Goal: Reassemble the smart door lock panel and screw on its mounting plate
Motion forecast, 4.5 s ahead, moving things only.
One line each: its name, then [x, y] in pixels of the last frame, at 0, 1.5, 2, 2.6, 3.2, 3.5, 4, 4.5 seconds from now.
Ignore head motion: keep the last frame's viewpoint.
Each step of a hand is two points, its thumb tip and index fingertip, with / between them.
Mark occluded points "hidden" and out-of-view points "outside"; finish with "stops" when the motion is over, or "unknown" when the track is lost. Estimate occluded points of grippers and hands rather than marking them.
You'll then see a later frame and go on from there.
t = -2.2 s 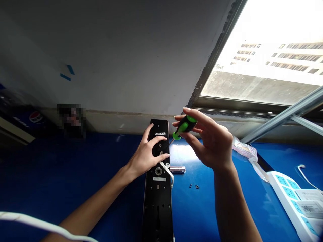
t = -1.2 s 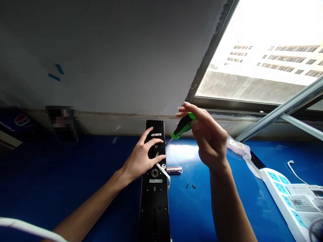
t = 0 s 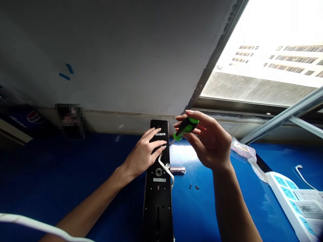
green and black screwdriver: [183, 129] [200, 130] [221, 165] [225, 168] [237, 168] [240, 168] [248, 168] [245, 156]
small black screw: hidden hidden hidden [219, 200] [211, 192] [213, 192] [215, 191] [191, 180]
left hand: [164, 147]/[167, 142] [168, 148]/[170, 140] [199, 196]/[198, 191] [195, 192]/[193, 189] [203, 191]/[200, 189] [205, 191]/[203, 189] [206, 187]/[204, 189] [187, 174]/[187, 173]
right hand: [185, 135]/[187, 112] [195, 138]/[203, 113] [216, 169]/[217, 150] [221, 172]/[222, 154] [229, 173]/[235, 153] [233, 173]/[239, 154] [238, 172]/[247, 152] [227, 159]/[260, 129]

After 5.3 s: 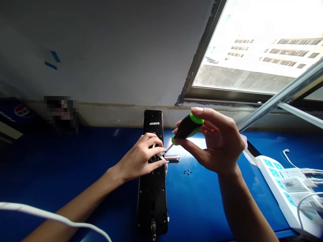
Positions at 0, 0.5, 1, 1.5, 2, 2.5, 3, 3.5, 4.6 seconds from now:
green and black screwdriver: [185, 130] [175, 134] [177, 131] [179, 140] [178, 133] [178, 136] [177, 136] [196, 147] [211, 138]
small black screw: [165, 153] [161, 152] [158, 156] [157, 158] [160, 157] [160, 158] [159, 157] hidden hidden
small black screw: hidden hidden hidden hidden hidden hidden hidden [195, 176] [182, 173]
left hand: [165, 161]/[167, 152] [163, 161]/[163, 153] [160, 163]/[161, 156] [159, 163]/[160, 157] [159, 162]/[160, 158] [160, 162]/[161, 158] [159, 162]/[161, 157] [179, 176]/[180, 170] [181, 174]/[178, 174]
right hand: [178, 141]/[193, 112] [170, 142]/[177, 115] [187, 131]/[183, 111] [181, 139]/[182, 120] [189, 132]/[181, 113] [182, 136]/[181, 117] [170, 142]/[172, 120] [191, 151]/[192, 137] [201, 146]/[211, 123]

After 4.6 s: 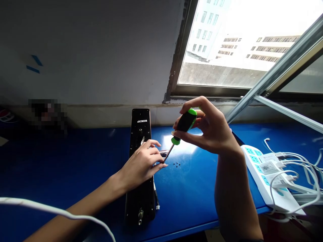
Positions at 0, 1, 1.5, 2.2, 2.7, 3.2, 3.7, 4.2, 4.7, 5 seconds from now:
green and black screwdriver: [182, 128] [190, 122] [183, 121] [178, 135] [184, 152] [182, 198] [172, 221] [169, 213] [169, 236] [167, 241]
small black screw: [164, 163] [159, 155] [154, 154] [159, 166] [153, 188] [145, 234] outside [144, 236] outside hidden
left hand: [166, 165]/[164, 166] [161, 159]/[161, 157] [159, 155]/[157, 154] [156, 162]/[154, 142] [154, 158]/[153, 143] [150, 185]/[141, 150] [150, 185]/[144, 152] [149, 184]/[147, 155] [151, 191]/[145, 154] [151, 190]/[146, 156]
right hand: [175, 136]/[181, 115] [179, 127]/[196, 103] [176, 136]/[185, 99] [172, 149]/[172, 120] [174, 167]/[185, 135] [172, 203]/[184, 182] [165, 222]/[167, 214] [161, 215]/[161, 206] [164, 228]/[161, 228] [167, 235]/[159, 236]

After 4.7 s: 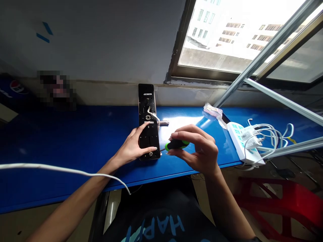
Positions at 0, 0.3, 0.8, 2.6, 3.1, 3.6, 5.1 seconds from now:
green and black screwdriver: [175, 145] [175, 143] [176, 144] [181, 139] [179, 140] [178, 142] [177, 138]
right hand: [171, 149]/[172, 133] [173, 149]/[173, 132] [173, 151]/[173, 133] [174, 145]/[178, 128] [173, 148]/[176, 129] [170, 148]/[171, 132] [182, 142]/[177, 127]

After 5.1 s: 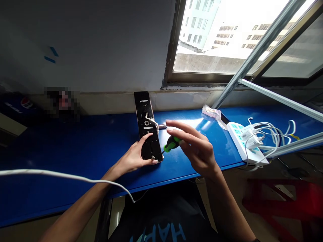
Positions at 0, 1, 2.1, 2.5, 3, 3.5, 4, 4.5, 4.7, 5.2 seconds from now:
green and black screwdriver: [171, 143] [169, 148] [196, 127] [192, 129] [180, 132] [173, 130] [155, 140] [145, 150] stops
small black screw: hidden hidden [176, 135] [161, 138] [152, 146] [150, 148] [143, 156] [136, 160] hidden hidden
right hand: [176, 146]/[169, 133] [167, 152]/[162, 140] [189, 131]/[201, 119] [182, 135]/[204, 118] [173, 137]/[190, 118] [163, 138]/[179, 112] [152, 149]/[154, 125] [143, 157]/[136, 140] [149, 153]/[136, 141] [146, 154]/[136, 141]

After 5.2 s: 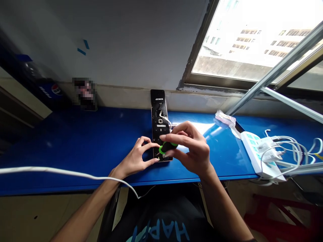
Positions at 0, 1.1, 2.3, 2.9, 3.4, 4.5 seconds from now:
green and black screwdriver: [167, 147] [168, 147] [213, 129] [219, 118] [183, 101] [159, 116]
small black screw: hidden hidden [198, 138] [198, 127] [165, 125] [152, 128]
left hand: [158, 160]/[159, 146] [159, 160]/[159, 145] [186, 139]/[187, 140] [184, 137]/[185, 133] [165, 130]/[162, 132] [156, 142]/[153, 137]
right hand: [167, 149]/[162, 136] [167, 152]/[165, 136] [207, 131]/[217, 120] [209, 123]/[229, 107] [176, 109]/[185, 88] [163, 119]/[155, 104]

